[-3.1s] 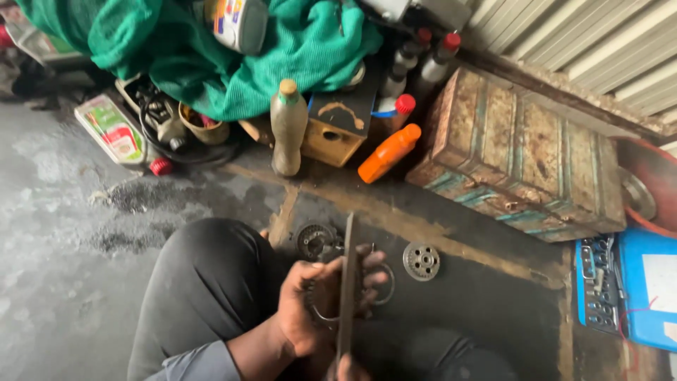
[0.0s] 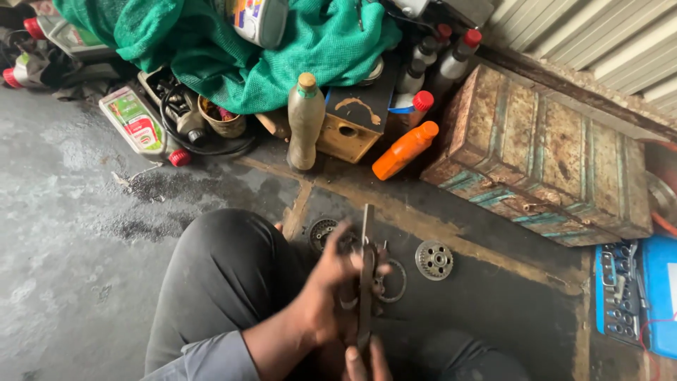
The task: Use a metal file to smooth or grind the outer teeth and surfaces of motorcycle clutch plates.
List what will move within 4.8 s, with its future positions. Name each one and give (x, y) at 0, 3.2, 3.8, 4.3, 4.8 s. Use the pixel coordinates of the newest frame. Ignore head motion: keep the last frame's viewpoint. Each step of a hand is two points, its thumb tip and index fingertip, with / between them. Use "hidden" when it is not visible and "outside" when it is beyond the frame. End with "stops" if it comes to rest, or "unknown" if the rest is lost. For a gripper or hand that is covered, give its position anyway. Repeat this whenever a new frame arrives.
flat metal file: (366, 286) hidden (369, 276) (353, 281) (330, 292)
left hand: (364, 270)/(355, 222) (311, 228)/(388, 243) (324, 235)/(391, 250) (317, 239)/(379, 247) (306, 232)/(385, 244)

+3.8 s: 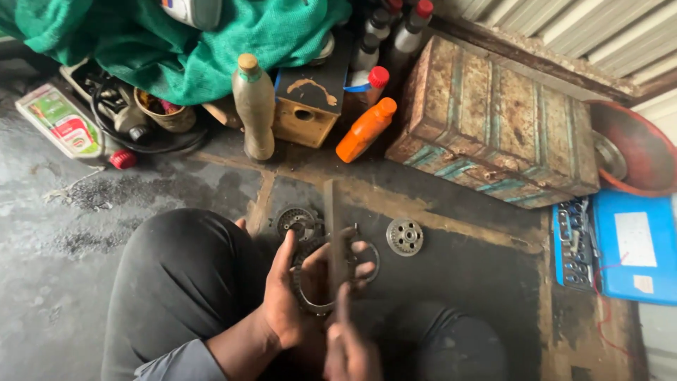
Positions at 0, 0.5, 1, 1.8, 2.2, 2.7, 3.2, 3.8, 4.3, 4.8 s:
toothed clutch plate ring: (324, 277) (314, 272) (314, 265) (319, 273) (321, 267) (311, 268) (310, 271) (319, 274) (322, 276) (307, 266)
flat metal file: (337, 265) (317, 273) (300, 286) (319, 262) (311, 265) (308, 268) (307, 290) (317, 269) (321, 255) (310, 303)
left hand: (281, 229)/(354, 236) (274, 235)/(342, 234) (261, 229)/(347, 231) (261, 227)/(349, 237) (257, 231)/(343, 235) (251, 240)/(329, 236) (261, 242)/(335, 244) (269, 244)/(337, 242) (258, 242)/(331, 235) (260, 238)/(341, 237)
right hand: (337, 331)/(339, 294) (318, 353)/(318, 318) (329, 335)/(338, 305) (328, 330)/(331, 294) (317, 330)/(315, 294) (320, 318)/(323, 282) (323, 325)/(324, 293) (327, 325)/(329, 295) (326, 310)/(328, 281) (333, 310)/(332, 287)

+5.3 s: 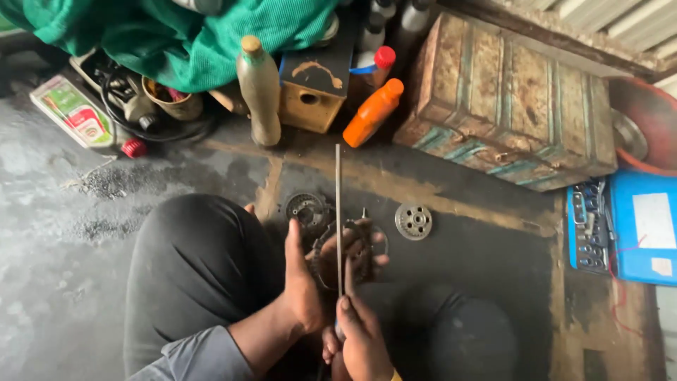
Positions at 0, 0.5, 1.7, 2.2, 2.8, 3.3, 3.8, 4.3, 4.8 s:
toothed clutch plate ring: (341, 257) (334, 261) (345, 270) (356, 275) (349, 266) (345, 265) (344, 263) (335, 259) (342, 271)
flat metal file: (340, 241) (436, 282) (370, 283) (439, 267) (425, 267) (433, 276) (388, 267) (359, 258) (363, 236)
left hand: (278, 224)/(359, 221) (282, 217)/(365, 206) (299, 217)/(381, 222) (327, 233)/(397, 237) (312, 222)/(384, 222) (305, 220)/(376, 218) (306, 224)/(365, 209) (304, 233)/(361, 212) (319, 237)/(371, 230)
right hand: (341, 311)/(328, 305) (411, 347)/(420, 303) (377, 321)/(352, 333) (356, 314)/(420, 270) (360, 328)/(379, 296) (392, 341)/(414, 293) (368, 334)/(390, 292) (351, 322)/(361, 280) (346, 314)/(354, 275)

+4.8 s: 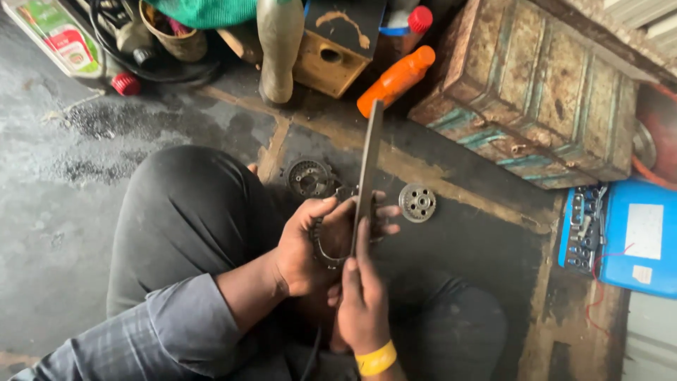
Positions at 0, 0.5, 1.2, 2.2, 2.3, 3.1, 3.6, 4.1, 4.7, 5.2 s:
toothed clutch plate ring: (343, 230) (319, 211) (319, 209) (329, 223) (337, 234) (349, 248) (318, 205) (356, 259) (300, 178) (326, 203)
flat metal file: (365, 196) (327, 234) (320, 242) (336, 241) (342, 216) (368, 206) (325, 235) (343, 213) (318, 246) (314, 233)
left hand: (322, 190)/(378, 189) (320, 189)/(367, 182) (309, 187)/(368, 181) (314, 201)/(374, 197) (311, 200)/(372, 197) (322, 219)/(372, 206) (312, 198)/(355, 193) (341, 239)/(377, 220) (262, 151)/(315, 112) (274, 146)/(362, 151)
right hand: (339, 274)/(350, 235) (337, 286)/(345, 251) (330, 297)/(332, 264) (340, 293)/(347, 259) (337, 288)/(341, 254) (347, 279)/(356, 247) (328, 300)/(329, 267) (334, 289)/(339, 262) (327, 310)/(333, 273) (326, 296)/(333, 253)

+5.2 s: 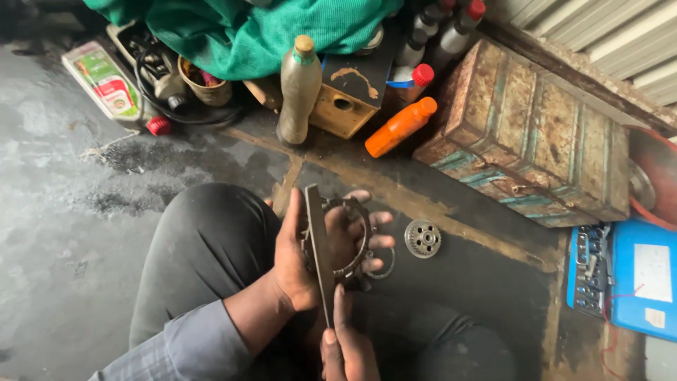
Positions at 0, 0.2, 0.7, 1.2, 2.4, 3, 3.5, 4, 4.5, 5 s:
toothed clutch plate ring: (336, 239) (355, 270) (352, 270) (342, 258) (352, 273) (354, 267) (350, 269) (358, 272) (343, 252) (357, 278)
flat metal file: (323, 267) (328, 249) (343, 249) (316, 265) (363, 254) (327, 269) (347, 247) (354, 262) (350, 275) (371, 250)
left hand: (292, 188)/(369, 193) (334, 215)/(385, 230) (324, 220)/(378, 228) (294, 202)/(374, 222) (323, 220)/(382, 241) (304, 218)/(389, 233) (305, 220)/(381, 240) (312, 215)/(389, 242) (318, 218)/(375, 228) (340, 225)/(380, 238)
right hand: (333, 330)/(340, 287) (335, 316)/(341, 275) (347, 317)/(352, 281) (346, 316)/(348, 280) (359, 310)/(368, 279) (336, 333)/(340, 295) (350, 317)/(357, 285) (353, 323)/(353, 287) (356, 324)/(351, 289) (367, 308)/(347, 278)

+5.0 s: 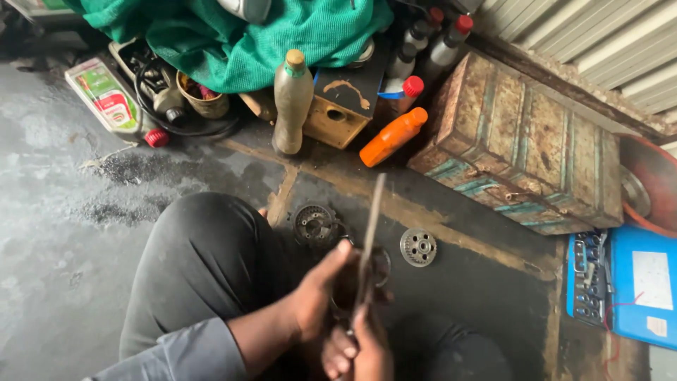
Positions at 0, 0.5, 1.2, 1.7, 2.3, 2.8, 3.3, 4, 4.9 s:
toothed clutch plate ring: (351, 286) (336, 260) (346, 252) (352, 261) (352, 260) (352, 261) (353, 260) (355, 261) (359, 268)
flat metal file: (366, 259) (346, 277) (374, 265) (422, 283) (417, 274) (415, 272) (411, 268) (348, 273) (361, 268)
left hand: (335, 233)/(374, 246) (317, 220)/(370, 233) (327, 214)/(382, 220) (320, 211)/(391, 223) (320, 212)/(388, 222) (321, 214)/(388, 221) (321, 214)/(387, 220) (303, 205)/(379, 215) (324, 212)/(386, 223)
right hand: (361, 317)/(342, 287) (357, 324)/(337, 310) (373, 321)/(368, 281) (403, 339)/(433, 301) (391, 327)/(412, 290) (389, 324)/(410, 288) (387, 324)/(408, 287) (356, 332)/(372, 290) (358, 328)/(373, 286)

